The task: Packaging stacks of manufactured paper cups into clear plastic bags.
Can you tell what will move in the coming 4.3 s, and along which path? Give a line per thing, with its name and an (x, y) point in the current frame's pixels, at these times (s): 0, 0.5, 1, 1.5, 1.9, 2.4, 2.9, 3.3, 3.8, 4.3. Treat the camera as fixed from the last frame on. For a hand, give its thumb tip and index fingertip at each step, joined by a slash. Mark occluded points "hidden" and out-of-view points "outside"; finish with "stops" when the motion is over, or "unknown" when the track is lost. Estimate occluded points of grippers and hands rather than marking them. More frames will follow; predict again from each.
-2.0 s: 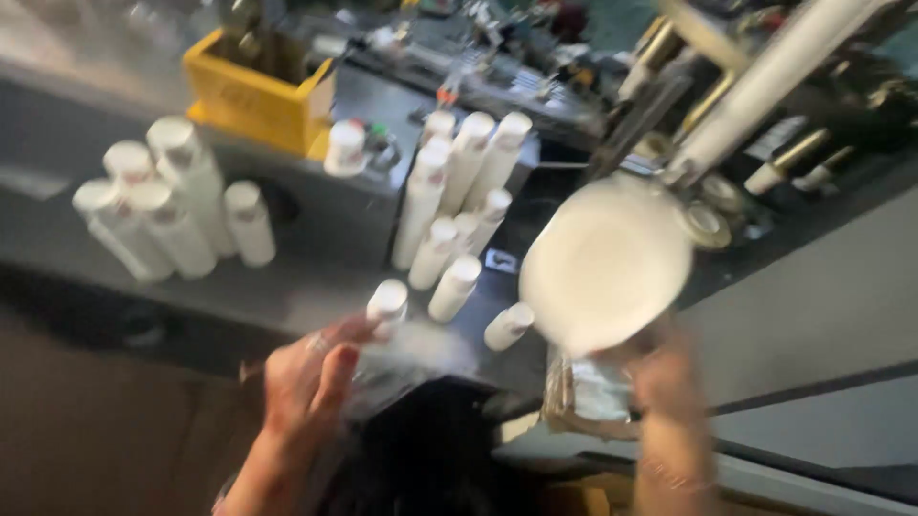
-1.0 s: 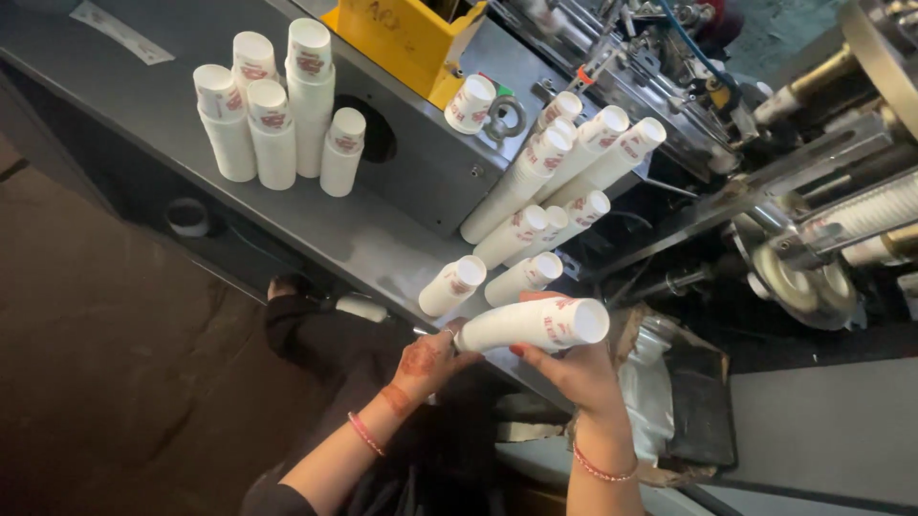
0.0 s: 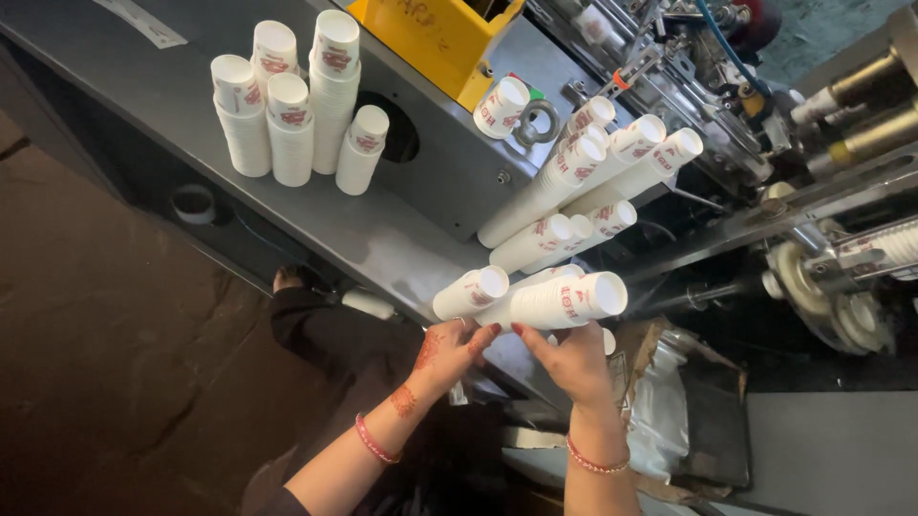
stack of white paper cups: (559, 302) (574, 354) (524, 336) (533, 340) (528, 332) stops
single white paper cup: hidden hidden hidden hidden hidden hidden (535, 355) (544, 390) (599, 333) (599, 333)
clear plastic bag: (459, 390) (444, 413) (456, 414) (473, 412) (476, 420) (489, 433) (509, 440) (502, 473) (510, 468) (524, 427)
left hand: (495, 330)/(484, 343) (483, 359)/(463, 362) (498, 358)/(482, 364) (521, 359)/(500, 371) (513, 375)/(498, 380) (506, 377)/(504, 373) (513, 387)/(526, 376) (537, 408)/(540, 408) (534, 421)/(533, 408) (518, 399)/(525, 367)
right hand: (518, 330)/(532, 298) (530, 357)/(549, 334) (495, 356)/(523, 339) (540, 359)/(553, 318) (596, 356)/(616, 328) (576, 357)/(598, 329) (548, 372)/(548, 365) (573, 416)/(566, 388) (603, 344)/(598, 327) (531, 432)/(533, 425)

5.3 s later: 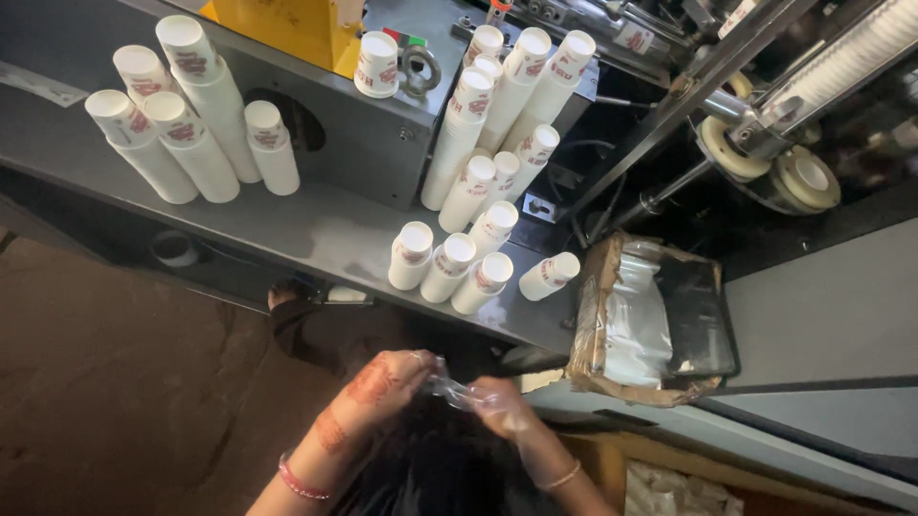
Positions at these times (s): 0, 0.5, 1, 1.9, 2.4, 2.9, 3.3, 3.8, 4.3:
stack of white paper cups: (482, 284) (482, 284) (482, 284) (501, 396) (678, 489) hidden hidden hidden hidden
clear plastic bag: (466, 397) (542, 301) (591, 320) (498, 396) (675, 489) hidden hidden hidden hidden
clear plastic bag: hidden hidden hidden hidden hidden (629, 315) (619, 335) (527, 412) (528, 360)
left hand: (432, 371)/(440, 368) (483, 342)/(489, 342) (485, 324)/(486, 325) (498, 355)/(506, 328) (496, 344)/(492, 346) (473, 336)/(471, 342) (596, 360)/(595, 324) (527, 345)/(529, 324) (463, 344)/(463, 340)
right hand: (468, 401)/(469, 396) (539, 336)/(530, 343) (521, 302)/(521, 297) (535, 326)/(532, 319) (641, 408)/(646, 411) (643, 282)/(648, 281) (592, 379)/(573, 374) (541, 398)/(532, 392) (635, 360)/(624, 361)

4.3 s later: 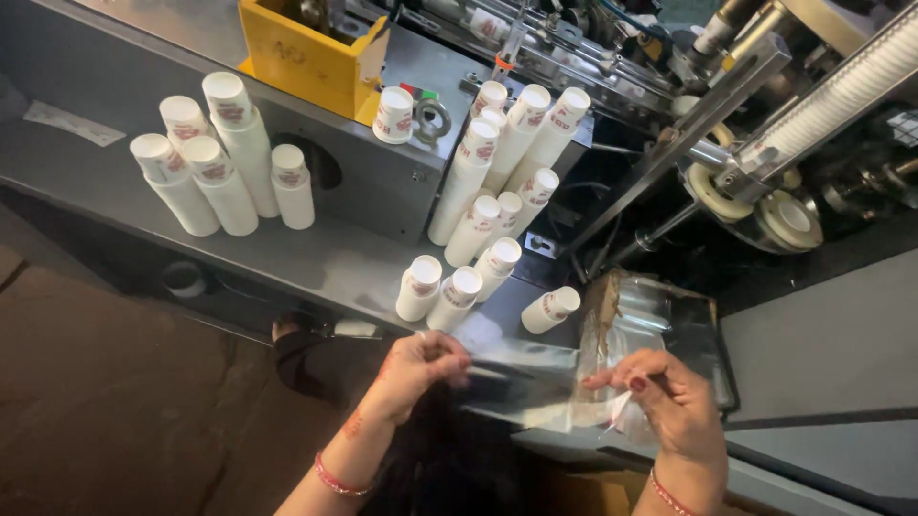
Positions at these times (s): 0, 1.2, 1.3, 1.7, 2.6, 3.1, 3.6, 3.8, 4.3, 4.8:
stack of white paper cups: (455, 300) (455, 300) (455, 300) (455, 300) (451, 390) (495, 441) (663, 510) hidden hidden hidden
clear plastic bag: (531, 387) (520, 420) (489, 389) (506, 435) (454, 409) (493, 441) (663, 510) hidden hidden hidden
clear plastic bag: hidden hidden hidden hidden hidden hidden hidden (624, 346) (642, 348) (539, 374)
left hand: (467, 371)/(467, 368) (504, 389)/(513, 376) (486, 372)/(499, 356) (486, 379)/(478, 392) (429, 347)/(429, 342) (514, 421)/(508, 384) (493, 378)/(489, 374) (491, 381)/(487, 378) (559, 356)/(550, 369) (523, 347)/(512, 361)
right hand: (634, 384)/(624, 386) (532, 360)/(511, 354) (499, 381)/(488, 366) (491, 374)/(495, 373) (459, 328)/(458, 324) (544, 358)/(545, 354) (640, 364)/(631, 361) (627, 328)/(627, 322) (645, 329)/(656, 329) (563, 347)/(567, 340)

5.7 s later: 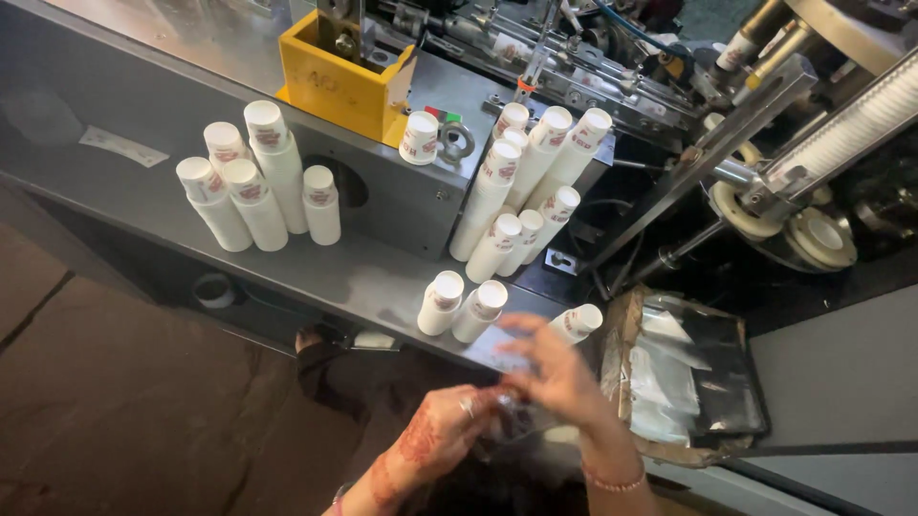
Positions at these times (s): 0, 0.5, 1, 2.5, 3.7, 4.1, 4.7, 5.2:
clear plastic bag: (524, 437) (521, 413) (523, 359) hidden hidden hidden hidden hidden
bundle of clear plastic bags: (664, 380) (664, 380) (664, 380) (664, 380) (667, 375) (673, 373) (666, 364) (687, 378)
left hand: (493, 424)/(513, 405) (485, 384)/(492, 385) (476, 337)/(483, 334) (536, 390)/(534, 388) (634, 399)/(641, 383) (634, 396)/(627, 388) (628, 396)/(623, 382) (621, 355)/(618, 356)
right hand: (507, 380)/(498, 340) (526, 388)/(528, 399) (516, 304)/(516, 305) (711, 380)/(704, 373) (659, 336)/(653, 323) (707, 339)/(702, 339) (677, 319)/(673, 333) (708, 382)/(710, 364)

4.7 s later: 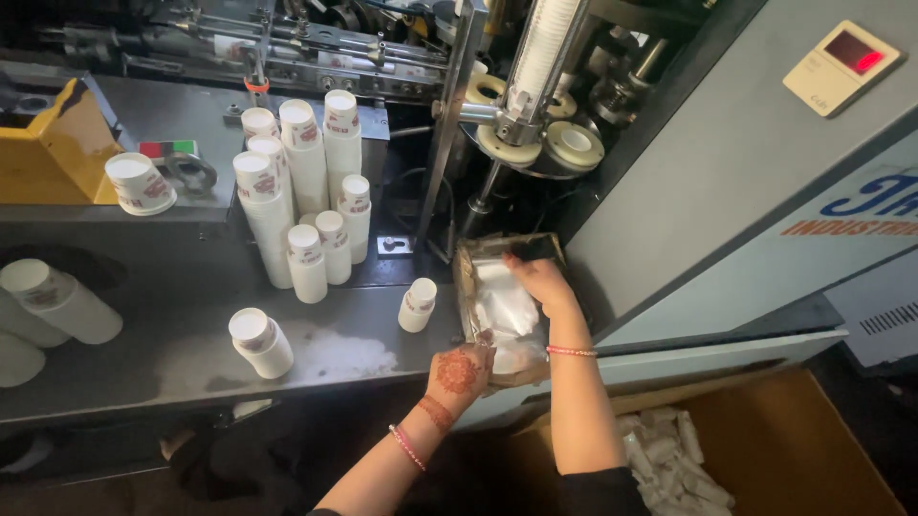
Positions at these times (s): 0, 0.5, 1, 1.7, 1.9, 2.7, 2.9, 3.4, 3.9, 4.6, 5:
bundle of clear plastic bags: (506, 308) (523, 312) (550, 328) (568, 271) (555, 252) (514, 299) (514, 278) (516, 301) (512, 307) (521, 325) (521, 325)
clear plastic bag: hidden hidden hidden hidden hidden hidden hidden hidden hidden (499, 288) (450, 395)
left hand: (492, 350)/(487, 340) (466, 319)/(466, 321) (558, 256)/(554, 253) (549, 253)/(542, 233) (558, 224)/(555, 208) (515, 329)/(501, 328) (518, 345)/(509, 342) (509, 369)/(517, 356) (498, 364)/(503, 355) (476, 302)/(476, 300) (416, 366)/(407, 352)
right hand: (507, 264)/(511, 276) (545, 306)/(540, 290) (569, 315)/(551, 311) (599, 227)/(565, 225) (594, 221)/(585, 227) (522, 258)/(509, 247) (505, 303)/(500, 293) (515, 305)/(506, 298) (525, 262)/(523, 257) (552, 257)/(551, 252) (443, 381)/(439, 368)

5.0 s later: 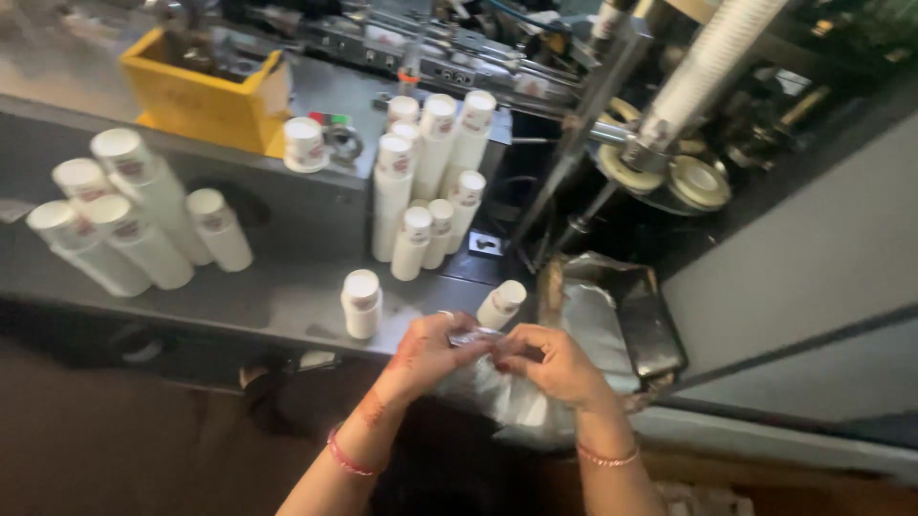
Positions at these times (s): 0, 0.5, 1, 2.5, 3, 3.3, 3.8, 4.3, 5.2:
stack of white paper cups: (412, 242) (412, 242) (412, 242) (412, 242) (411, 314) (408, 404) (432, 431) hidden hidden
stack of white paper cups: (438, 232) (438, 232) (438, 232) (438, 232) (438, 232) (438, 232) (438, 232) (438, 232) (408, 309)
clear plastic bag: (509, 387) (463, 390) (426, 401) (437, 415) (422, 327) (408, 411) (431, 431) hidden hidden
clear plastic bag: hidden (358, 416) (398, 413) hidden (427, 440) (420, 470) (397, 460) (378, 410) (374, 371)
left hand: (486, 349)/(479, 333) (309, 359)/(318, 354) (396, 344)/(387, 356) (421, 380)/(415, 385) (385, 333)/(387, 330) (390, 357)/(389, 352) (447, 403)/(447, 387) (363, 314)/(367, 313) (365, 298)/(356, 291)
right hand: (505, 372)/(505, 358) (472, 380)/(488, 385) (424, 327)/(431, 322) (416, 354)/(422, 356) (411, 299)/(406, 297) (412, 338)/(411, 337) (445, 398)/(445, 378) (566, 350)/(569, 343) (414, 303)/(430, 291)

